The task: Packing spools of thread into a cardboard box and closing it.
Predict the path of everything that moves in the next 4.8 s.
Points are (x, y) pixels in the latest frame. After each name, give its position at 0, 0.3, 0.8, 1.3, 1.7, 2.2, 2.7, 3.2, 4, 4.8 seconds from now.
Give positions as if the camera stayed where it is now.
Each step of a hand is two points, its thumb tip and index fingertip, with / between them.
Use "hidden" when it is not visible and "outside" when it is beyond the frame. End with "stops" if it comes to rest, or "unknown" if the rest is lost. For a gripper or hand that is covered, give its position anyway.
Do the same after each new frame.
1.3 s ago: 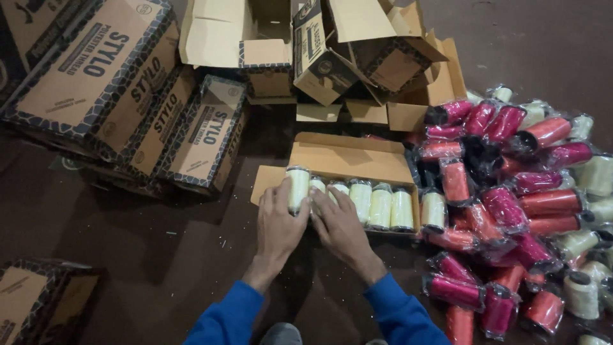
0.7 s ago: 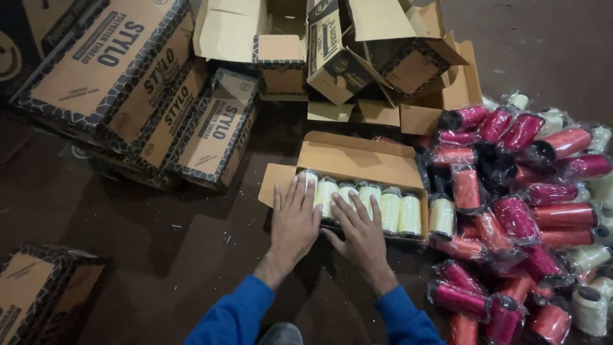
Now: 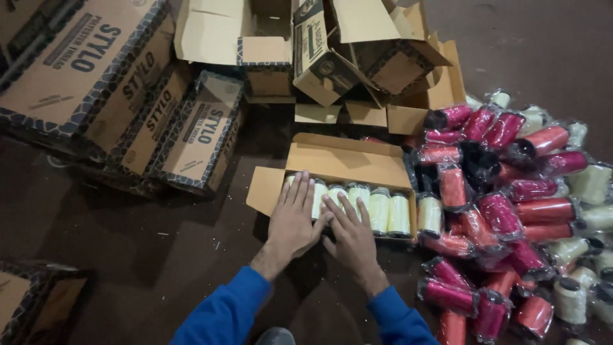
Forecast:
left hand: (334, 217)/(312, 182) (342, 219)/(322, 182) (349, 221)/(336, 182) (360, 230)/(346, 189) (322, 231)/(343, 213) (314, 230)/(332, 214) (263, 225)/(246, 215) (298, 220)/(290, 194) (320, 231)/(312, 199) (304, 185)/(307, 175)
right hand: (323, 234)/(321, 206) (328, 236)/(342, 193) (331, 230)/(354, 188) (344, 228)/(355, 189) (336, 240)/(350, 190) (325, 231)/(340, 186) (420, 234)/(410, 241) (408, 224)/(408, 225) (384, 205)/(392, 198) (386, 180)/(408, 161)

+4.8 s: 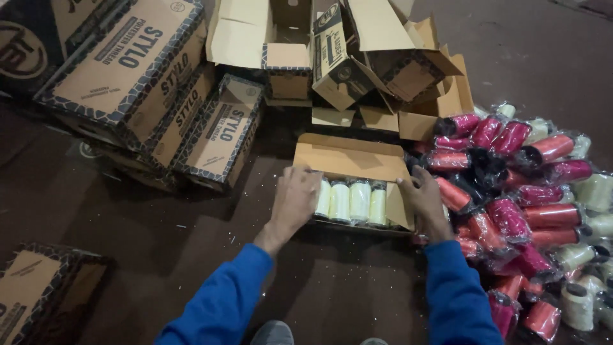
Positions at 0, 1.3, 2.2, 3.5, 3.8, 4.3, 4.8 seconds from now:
left hand: (316, 185)/(320, 177) (303, 217)/(296, 199) (322, 228)/(326, 215) (346, 226)/(345, 221) (341, 227)/(347, 218) (332, 225)/(330, 217) (328, 231)/(347, 184)
right hand: (395, 184)/(416, 167) (394, 226)/(404, 206) (354, 234)/(358, 217) (370, 233)/(375, 220) (377, 231)/(380, 222) (372, 235)/(384, 222) (368, 236)/(363, 184)

